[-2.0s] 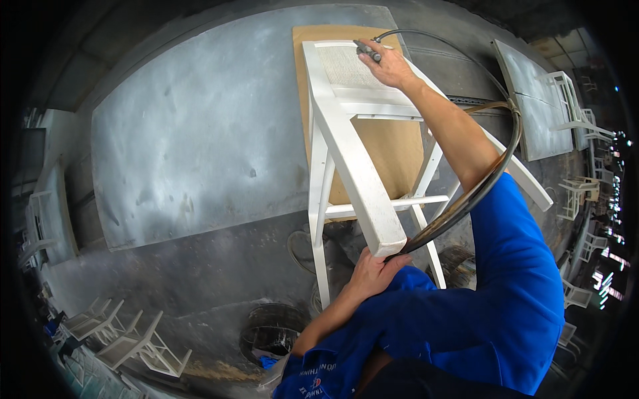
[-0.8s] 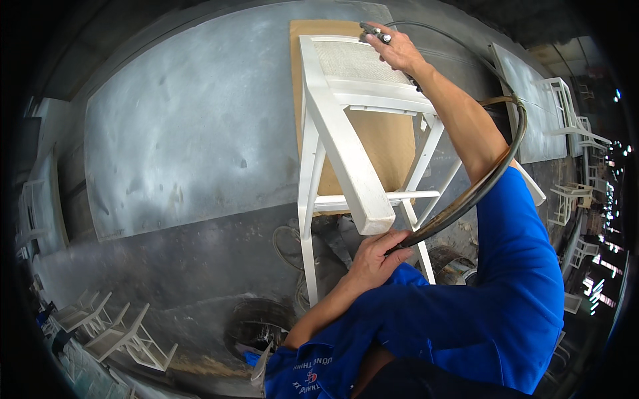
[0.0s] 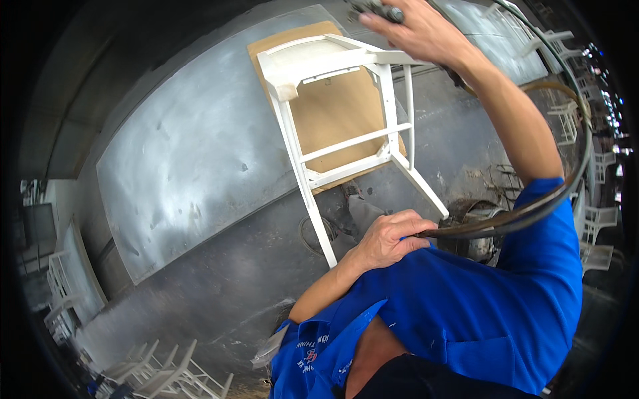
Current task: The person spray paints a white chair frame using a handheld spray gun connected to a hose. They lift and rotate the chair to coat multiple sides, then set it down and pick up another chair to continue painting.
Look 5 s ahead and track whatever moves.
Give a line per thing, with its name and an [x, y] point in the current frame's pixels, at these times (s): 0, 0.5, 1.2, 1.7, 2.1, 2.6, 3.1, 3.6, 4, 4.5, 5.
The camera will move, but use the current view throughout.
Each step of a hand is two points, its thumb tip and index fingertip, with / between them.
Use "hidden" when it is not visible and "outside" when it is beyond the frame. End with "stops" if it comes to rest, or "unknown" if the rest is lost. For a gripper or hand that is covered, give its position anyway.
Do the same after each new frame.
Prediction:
metal spray gun: [377, 11] [396, 104] [437, 111] [401, 136] [476, 147] [492, 115] [478, 121] [474, 147] [492, 108] [476, 151] [484, 116]
dark spray hose bundle: [524, 215] [478, 278] [467, 293] [455, 292] [477, 297] [529, 222] [531, 212] [530, 223] [531, 209] [525, 231] [528, 216]
left hand: [425, 244]/[431, 225] [386, 278]/[395, 264] [378, 275]/[387, 262] [371, 284]/[378, 271] [399, 272]/[408, 259] [482, 241]/[484, 233] [493, 239]/[495, 231] [492, 240]/[495, 232] [487, 243]/[492, 232] [487, 246]/[491, 236] [485, 247]/[489, 238]
right hand: [368, 23]/outside [385, 111]/[387, 86] [427, 115]/[435, 91] [394, 142]/[399, 112] [468, 149]/[475, 124] [491, 119]/[484, 102] [479, 123]/[471, 107] [474, 150]/[466, 136] [493, 114]/[486, 97] [475, 153]/[469, 138] [484, 121]/[478, 104]

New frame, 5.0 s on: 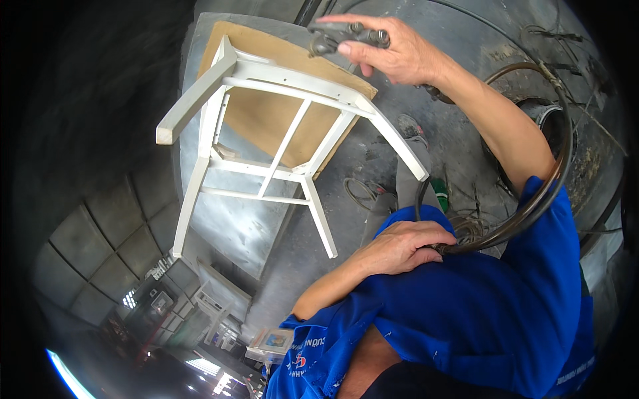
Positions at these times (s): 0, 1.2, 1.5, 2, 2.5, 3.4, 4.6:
metal spray gun: [346, 37] [293, 261] [327, 260] [277, 272] [245, 241] [327, 220] [387, 207]
dark spray hose bundle: [524, 217] [393, 372] [391, 374] [362, 367] [353, 387] [361, 330] [380, 318]
left hand: [439, 260]/[453, 242] [355, 315]/[360, 312] [350, 319]/[354, 316] [345, 315]/[349, 310] [342, 319]/[348, 316] [314, 314]/[318, 309] [325, 310]/[330, 304]
right hand: [345, 52]/[324, 25] [298, 266]/[271, 243] [329, 261]/[306, 246] [280, 278]/[263, 257] [247, 249]/[230, 217] [320, 226]/[322, 206] [376, 211]/[387, 192]

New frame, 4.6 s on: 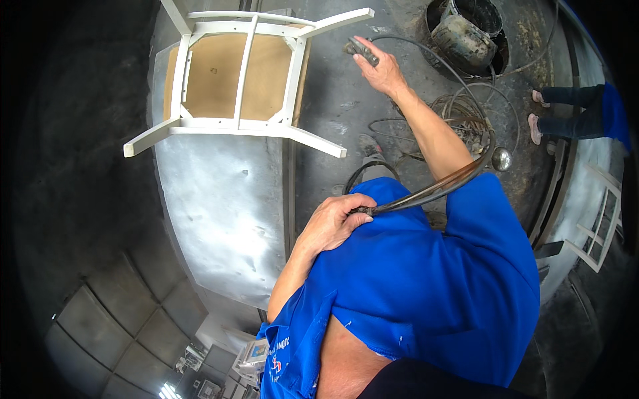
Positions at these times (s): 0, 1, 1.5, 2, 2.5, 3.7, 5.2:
metal spray gun: [362, 52] [287, 206] [229, 189] [245, 196] [228, 204] [266, 206] [298, 223]
dark spray hose bundle: [449, 185] [346, 308] [318, 299] [320, 302] [310, 305] [329, 305] [398, 299]
left hand: [369, 218]/[372, 205] [287, 280]/[289, 273] [274, 285]/[275, 277] [274, 288]/[275, 281] [274, 290]/[276, 283] [279, 290]/[281, 283] [339, 263]/[344, 254]
right hand: [354, 58]/[354, 40] [284, 213]/[280, 191] [226, 197]/[218, 177] [245, 202]/[235, 186] [228, 210]/[218, 194] [265, 211]/[258, 194] [299, 229]/[278, 209]

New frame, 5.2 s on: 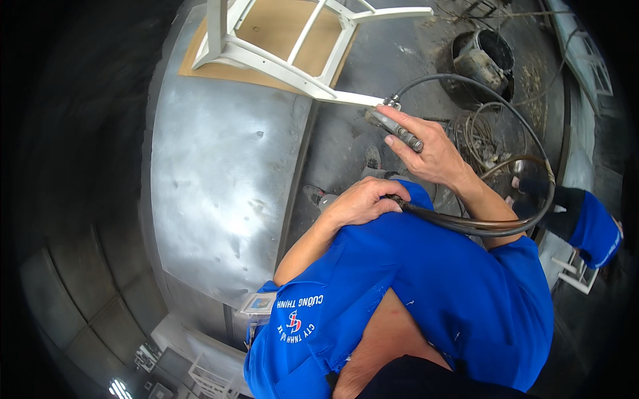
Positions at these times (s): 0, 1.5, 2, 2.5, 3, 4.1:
metal spray gun: [393, 128] outside [366, 29] [394, 13] outside [413, 83]
dark spray hose bundle: [484, 227] [489, 176] [481, 183] [514, 131] [519, 119] [527, 110]
left hand: [398, 209]/[406, 198] [376, 181]/[382, 169] [373, 176]/[381, 163] [414, 146]/[416, 135] [427, 133]/[427, 123] [442, 139]/[442, 126]
right hand: [389, 139]/[378, 106] [353, 4]/outside [354, 38]/[347, 16] [385, 21]/[368, 2] outside [416, 93]/[392, 74]

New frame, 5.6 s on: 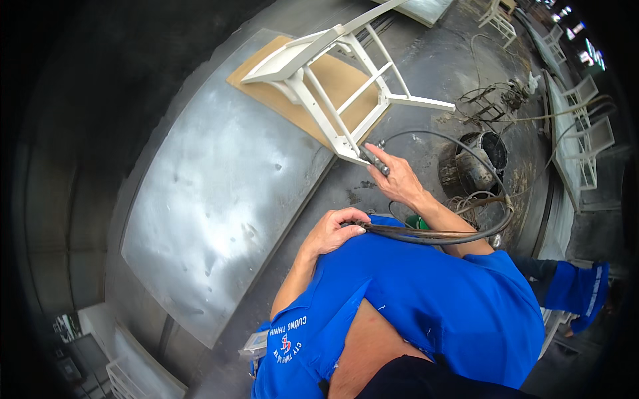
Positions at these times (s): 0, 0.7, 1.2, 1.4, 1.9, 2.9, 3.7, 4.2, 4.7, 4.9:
metal spray gun: [374, 160] [379, 71] [389, 65] [392, 64] [405, 63] [479, 87] [419, 152] [430, 134] [427, 146] [423, 157]
dark spray hose bundle: [449, 237] [445, 198] [460, 175] [462, 169] [475, 160] [505, 174] [479, 215] [468, 216] [471, 224] [473, 228]
left hand: [363, 231]/[367, 223] [365, 213]/[368, 203] [389, 193]/[391, 183] [397, 188]/[399, 180] [410, 177]/[412, 171] [394, 182]/[392, 190] [339, 223]/[338, 227] [325, 248]/[323, 250] [323, 239]/[320, 242] [323, 247]/[320, 250]
right hand: [370, 169]/[366, 147] [373, 74]/[374, 58] [384, 68]/[382, 53] [388, 65]/[386, 52] [402, 66]/[397, 50] [475, 89]/[476, 76] [415, 158]/[411, 140] [425, 136]/[426, 122] [424, 150]/[421, 134] [420, 162]/[415, 145]

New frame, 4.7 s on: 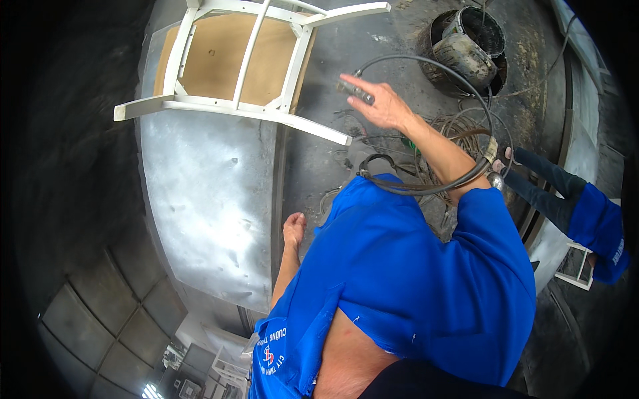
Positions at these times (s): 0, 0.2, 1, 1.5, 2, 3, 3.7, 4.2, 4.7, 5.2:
white wooden chair: [235, 62] [235, 62] [235, 62] [235, 62] [237, 40] [226, 59] [221, 51] [228, 56] [220, 49] [212, 49]
metal spray gun: [354, 92] [350, 113] [458, 85] hidden hidden hidden hidden hidden outside outside
dark spray hose bundle: [444, 188] [445, 197] [524, 163] [446, 8] hidden hidden outside outside outside outside
left hand: [302, 214]/[302, 214] [305, 219]/[306, 220] [318, 191]/[321, 191] [183, 153]/[188, 147] [130, 76]/[136, 79] [146, 100]/[149, 100] [169, 101]/[167, 90] [163, 122]/[165, 124] [163, 114]/[164, 120] [175, 105]/[169, 113]
right hand: [350, 101]/[341, 78] [348, 125]/[335, 100] [411, 64]/[383, 7] outside unknown

